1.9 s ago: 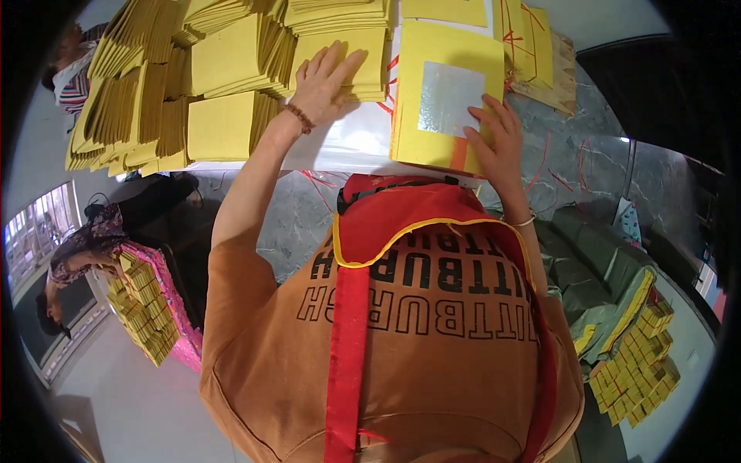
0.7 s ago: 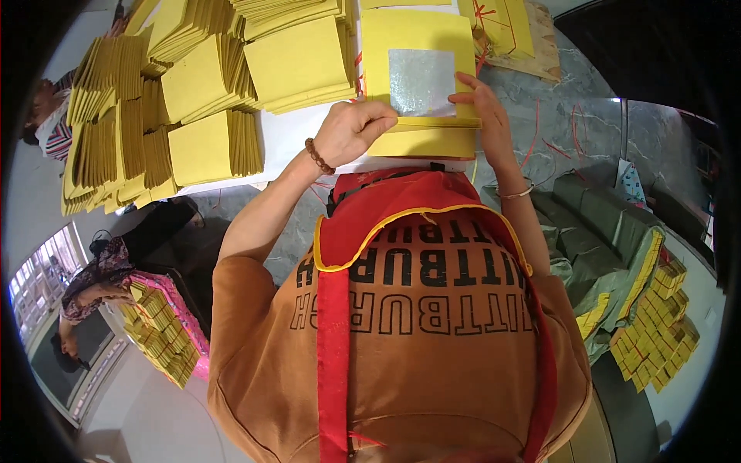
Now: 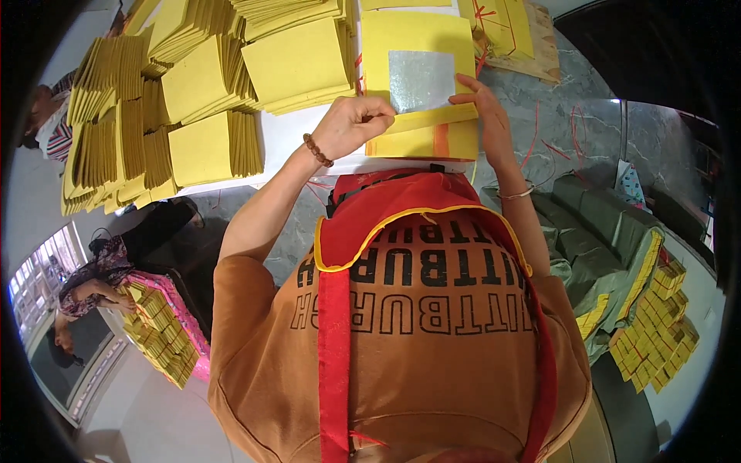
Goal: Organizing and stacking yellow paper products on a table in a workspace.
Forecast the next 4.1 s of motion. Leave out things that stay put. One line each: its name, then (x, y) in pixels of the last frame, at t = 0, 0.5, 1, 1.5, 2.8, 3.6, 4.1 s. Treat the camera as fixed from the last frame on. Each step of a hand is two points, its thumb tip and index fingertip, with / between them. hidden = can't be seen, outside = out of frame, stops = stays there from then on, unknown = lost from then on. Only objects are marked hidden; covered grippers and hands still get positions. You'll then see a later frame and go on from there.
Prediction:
yellow joss paper sheets with silver foil: (420, 80) (422, 83) (427, 95) (423, 86) (421, 84) (312, 70) (316, 69)
left hand: (386, 121)/(388, 123) (386, 134)/(391, 112) (368, 127)/(385, 115) (376, 93)/(364, 106) (427, 133)/(433, 88) (277, 100)/(293, 63) (309, 105)/(316, 63)
right hand: (482, 92)/(454, 92) (457, 119)/(453, 103) (475, 133)/(468, 121) (463, 104)/(474, 76) (431, 114)/(442, 80) (504, 90)/(498, 76) (484, 91)/(479, 78)

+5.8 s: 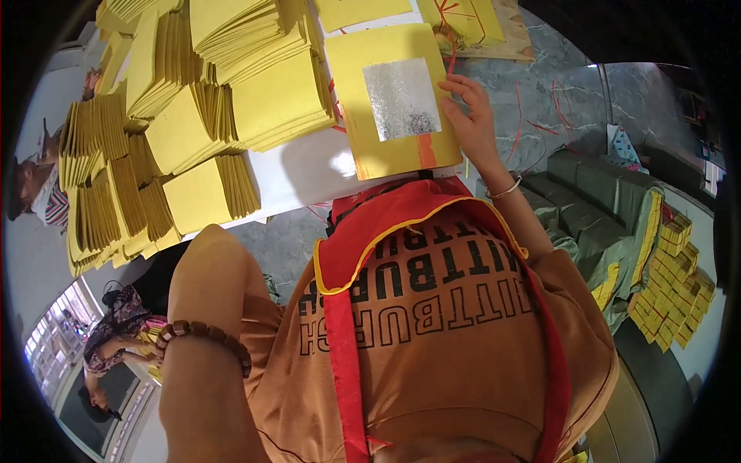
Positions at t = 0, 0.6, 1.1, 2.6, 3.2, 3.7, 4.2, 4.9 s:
yellow joss paper sheets with silver foil: (396, 101) (385, 100) (383, 99) (384, 95) (383, 97) (382, 92) (390, 99) (389, 111)
right hand: (436, 102)/(433, 85) (419, 116)/(416, 98) (440, 110)/(418, 109) (455, 96)/(424, 111) (454, 96)/(423, 110) (427, 121)/(421, 101) (431, 124)/(426, 88) (429, 146)/(424, 129)

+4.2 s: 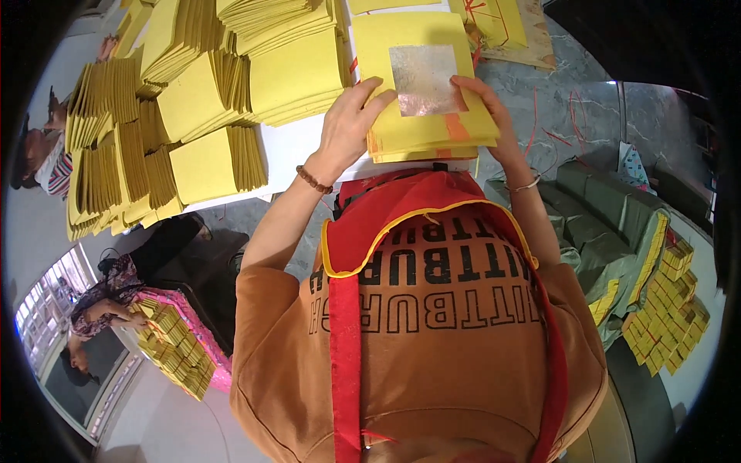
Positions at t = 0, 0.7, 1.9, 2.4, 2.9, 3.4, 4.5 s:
yellow joss paper sheets with silver foil: (423, 83) (420, 93) (422, 82) (423, 81) (417, 64) (299, 69) (293, 73)
yellow joss paper sheets with silver foil: hidden hidden hidden hidden (426, 115) (426, 115) (418, 86)
left hand: (382, 118)/(392, 92) (386, 126)/(383, 113) (430, 99)/(427, 64) (424, 111)/(429, 72) (396, 90)/(410, 54) (292, 96)/(303, 65) (403, 157)/(420, 128)
right hand: (458, 115)/(459, 80) (453, 136)/(450, 119) (451, 94)/(456, 72) (437, 99)/(442, 69) (489, 76)/(493, 51) (472, 93)/(470, 73) (447, 106)/(445, 88)

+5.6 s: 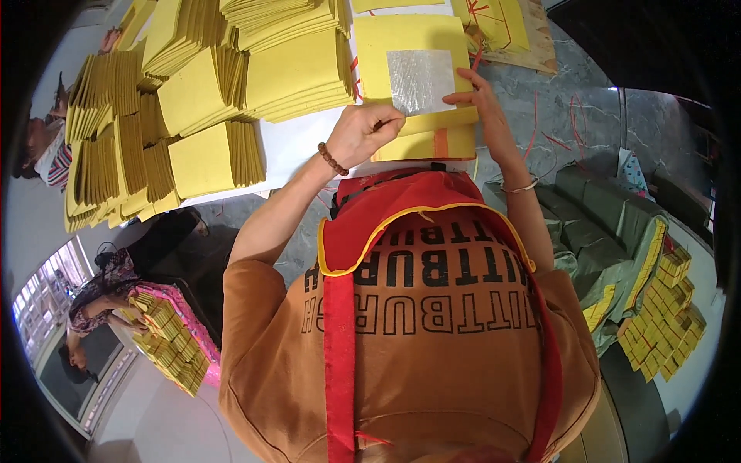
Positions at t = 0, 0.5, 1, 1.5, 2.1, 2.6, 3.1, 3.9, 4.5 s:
yellow joss paper sheets with silver foil: (417, 81) (420, 81) (420, 92) (415, 86) (413, 86) (415, 85) (413, 77) (300, 69) (294, 65)
left hand: (398, 123)/(397, 124) (385, 123)/(400, 98) (380, 126)/(375, 113) (380, 94)/(372, 97) (433, 126)/(443, 89) (431, 129)/(431, 83) (400, 90)/(418, 64) (302, 99)/(311, 62) (309, 99)/(304, 52)
right hand: (472, 96)/(460, 75) (456, 111)/(452, 93) (457, 133)/(454, 117) (455, 103)/(457, 79) (454, 102)/(458, 79) (433, 126)/(443, 89) (524, 85)/(501, 63) (475, 95)/(468, 84) (454, 109)/(455, 89)

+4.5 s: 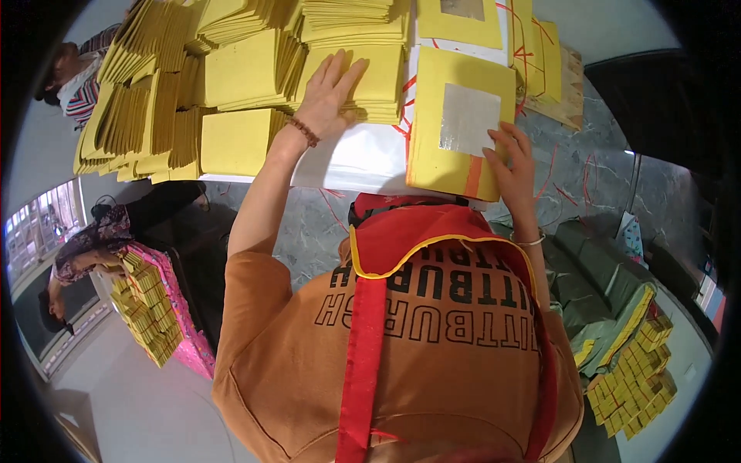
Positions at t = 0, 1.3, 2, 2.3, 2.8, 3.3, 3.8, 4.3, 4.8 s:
yellow joss paper sheets with silver foil: (353, 73) (339, 66) stops
left hand: (355, 108)/(363, 62) (437, 158)/(435, 156) (435, 149)/(440, 142) (415, 156)/(444, 130) (418, 160)/(421, 149) (423, 123)/(417, 122) (443, 138)/(446, 108) (461, 147)/(468, 111) (456, 150)/(474, 122)
right hand: (488, 151)/(493, 134) (514, 140)/(487, 140) (484, 156)/(488, 136) (489, 156)/(489, 141) (490, 174)/(489, 165) (495, 137)/(510, 121) (491, 136)/(503, 123) (468, 142)/(481, 110) (491, 136)/(493, 109)

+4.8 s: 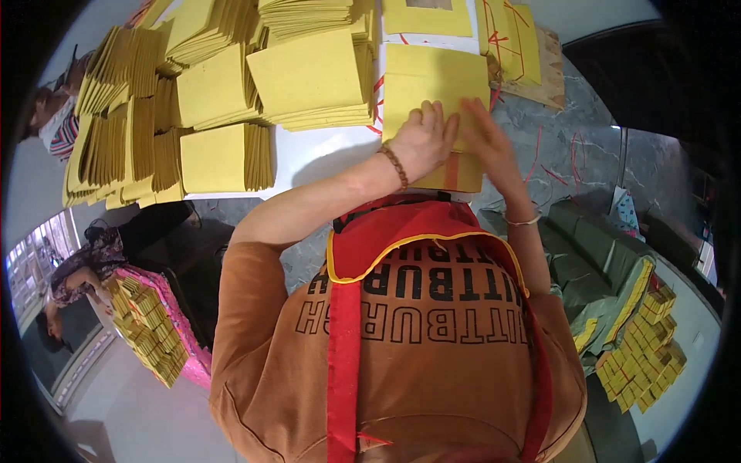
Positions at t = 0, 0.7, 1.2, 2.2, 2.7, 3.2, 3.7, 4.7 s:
yellow joss paper sheets with silver foil: (438, 111) (324, 80) (327, 80) hidden hidden hidden hidden hidden
stack of folded yellow paper: (313, 83) (313, 83) (313, 83) (317, 93) (325, 99) (311, 110) (317, 122) (311, 126)
left hand: (435, 144)/(451, 115) (305, 97)/(326, 69) (315, 104)/(335, 74) (287, 108)/(293, 115) (305, 112)/(310, 115) (309, 133)/(303, 109) (329, 153)/(300, 124) (331, 147)/(302, 124)
right hand: (469, 126)/(469, 99) (491, 121)/(485, 108) (484, 120)/(480, 111) (359, 106)/(352, 90) (364, 104)/(363, 93) (359, 107)/(371, 36) (365, 117)/(343, 69) (348, 122)/(305, 94)

